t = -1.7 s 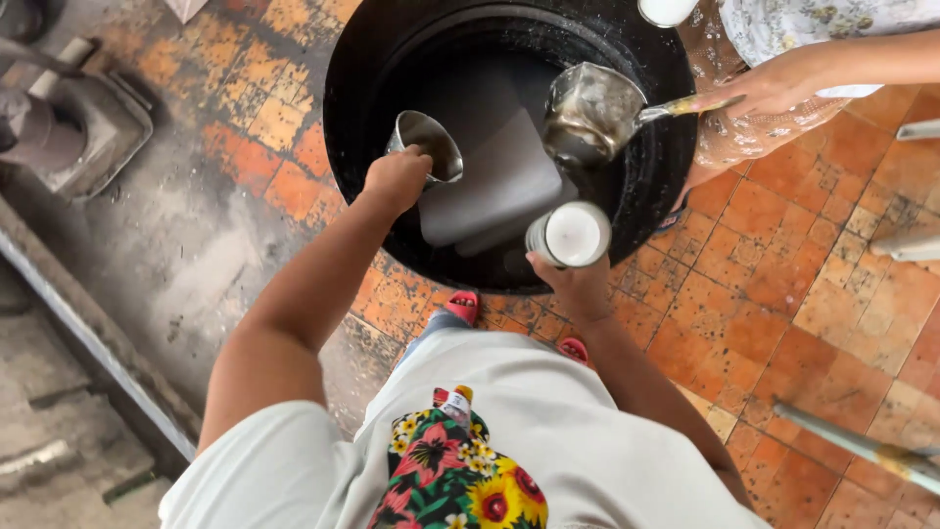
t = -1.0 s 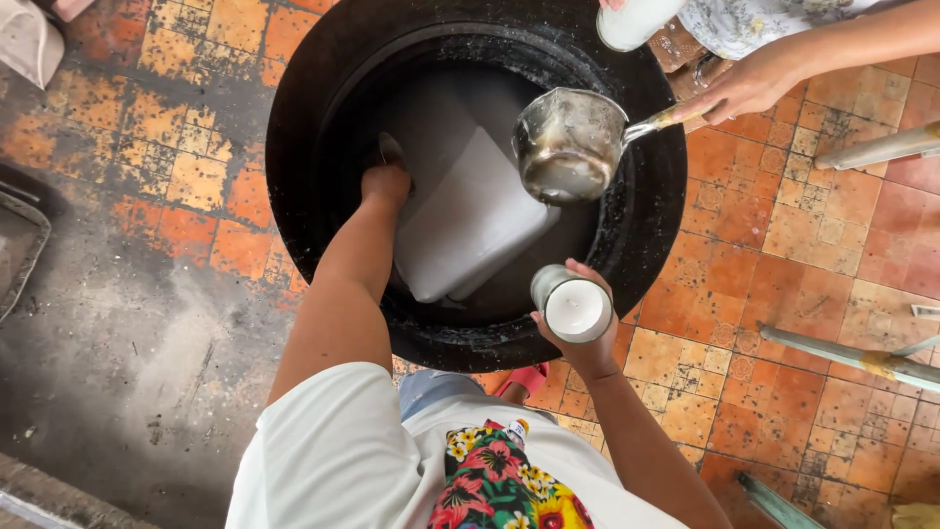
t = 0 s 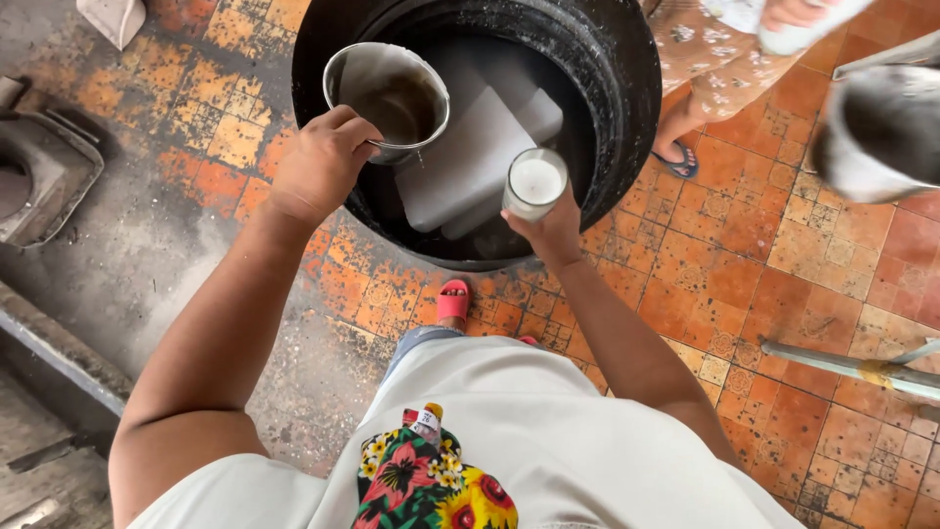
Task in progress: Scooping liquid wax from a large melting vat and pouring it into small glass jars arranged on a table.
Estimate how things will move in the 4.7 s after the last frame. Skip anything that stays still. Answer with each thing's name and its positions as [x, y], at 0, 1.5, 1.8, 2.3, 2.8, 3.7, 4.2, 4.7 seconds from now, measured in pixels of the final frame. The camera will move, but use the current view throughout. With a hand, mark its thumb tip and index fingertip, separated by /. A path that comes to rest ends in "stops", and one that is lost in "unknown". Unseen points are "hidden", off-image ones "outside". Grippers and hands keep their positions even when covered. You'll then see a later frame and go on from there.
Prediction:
metal pouring cup: [386, 100] [486, 151] stops
left hand: [374, 143]/[370, 143] [453, 192]/[445, 220] stops

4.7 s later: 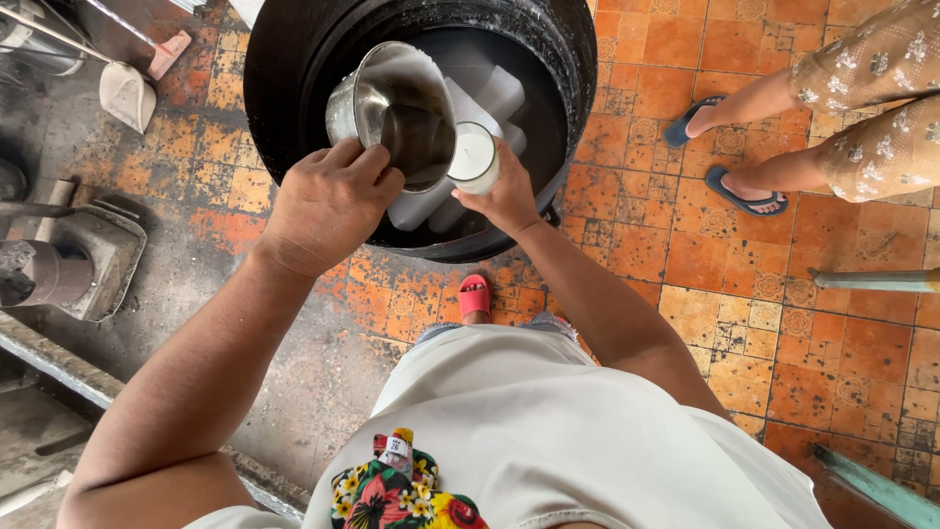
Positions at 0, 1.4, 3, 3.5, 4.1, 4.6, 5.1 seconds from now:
metal pouring cup: [392, 118] [313, 134] [456, 189] hidden hidden [772, 219] outside
glass jar of white wax: [472, 157] [488, 159] [769, 451] outside outside outside outside
left hand: [372, 170]/[374, 195] [308, 185]/[309, 186] [481, 202]/[465, 193] unknown
right hand: [452, 194]/[484, 135] [464, 189]/[508, 131] [721, 435]/[814, 448] [784, 508]/outside [813, 508]/[897, 528] [836, 524]/outside outside

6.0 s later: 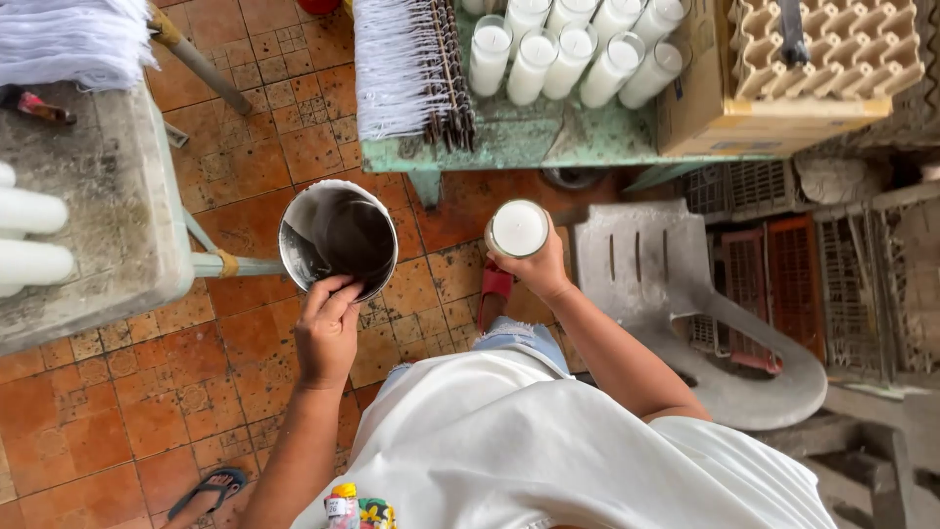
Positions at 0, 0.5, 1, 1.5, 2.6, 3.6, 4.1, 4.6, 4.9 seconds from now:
metal pouring cup: [338, 240] [369, 177] [382, 163] [391, 154] [320, 84] [245, 39] [272, 69] [301, 92] [312, 91]
glass jar of white wax: [517, 231] [536, 147] [524, 138] [524, 131] [526, 119] outside outside outside [477, 9]
left hand: [358, 292]/[363, 288] [393, 223]/[400, 219] [408, 206]/[414, 199] [418, 196]/[424, 189] [342, 132]/[345, 128] [275, 93]/[274, 83] [310, 112]/[309, 102] [345, 125]/[345, 123] [356, 120]/[356, 121]
right hand: [491, 258]/[526, 211] [512, 167]/[541, 121] [507, 156]/[531, 116] [504, 153]/[531, 113] [522, 144]/[531, 94] outside outside [497, 13]/outside [498, 22]/outside

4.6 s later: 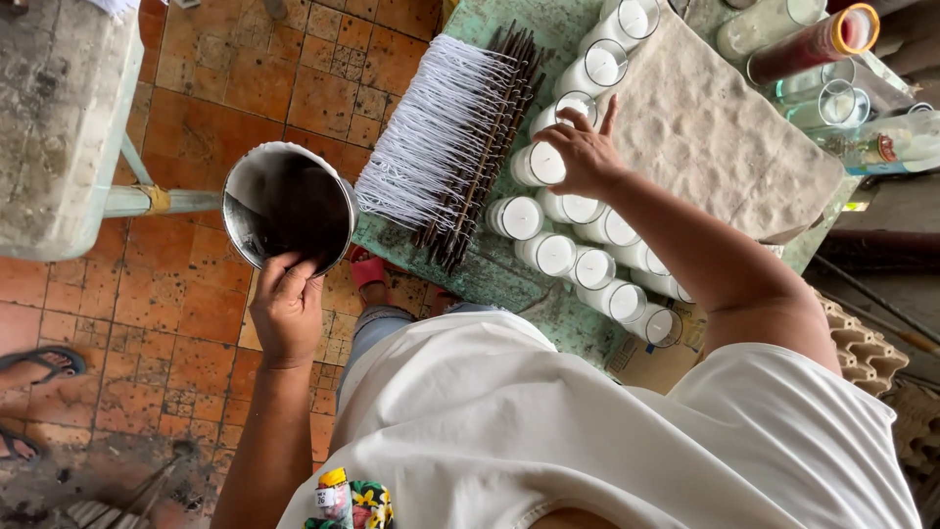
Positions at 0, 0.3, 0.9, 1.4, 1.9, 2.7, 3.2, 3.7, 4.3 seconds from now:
metal pouring cup: [289, 209] [302, 214] [313, 219] [315, 222] [310, 232] [277, 246] [287, 265] [292, 284] [304, 285]
glass jar of white wax: [564, 118] [564, 118] [564, 118] [564, 118] [556, 121] [587, 145] [509, 314] [503, 287] [505, 284]
left hand: [318, 263]/[318, 264] [332, 265]/[331, 268] [343, 269]/[344, 270] [338, 270]/[343, 262] [339, 282]/[339, 273] [301, 302]/[301, 296] [296, 321]/[297, 320] [293, 339]/[296, 339] [318, 341]/[320, 338]
right hand: [547, 191]/[531, 138] [546, 192]/[528, 145] [540, 193]/[527, 144] [596, 138]/[576, 79] [575, 146]/[542, 94] [609, 198]/[603, 117] [516, 342]/[509, 292] [499, 315]/[507, 265] [468, 291]/[516, 276]

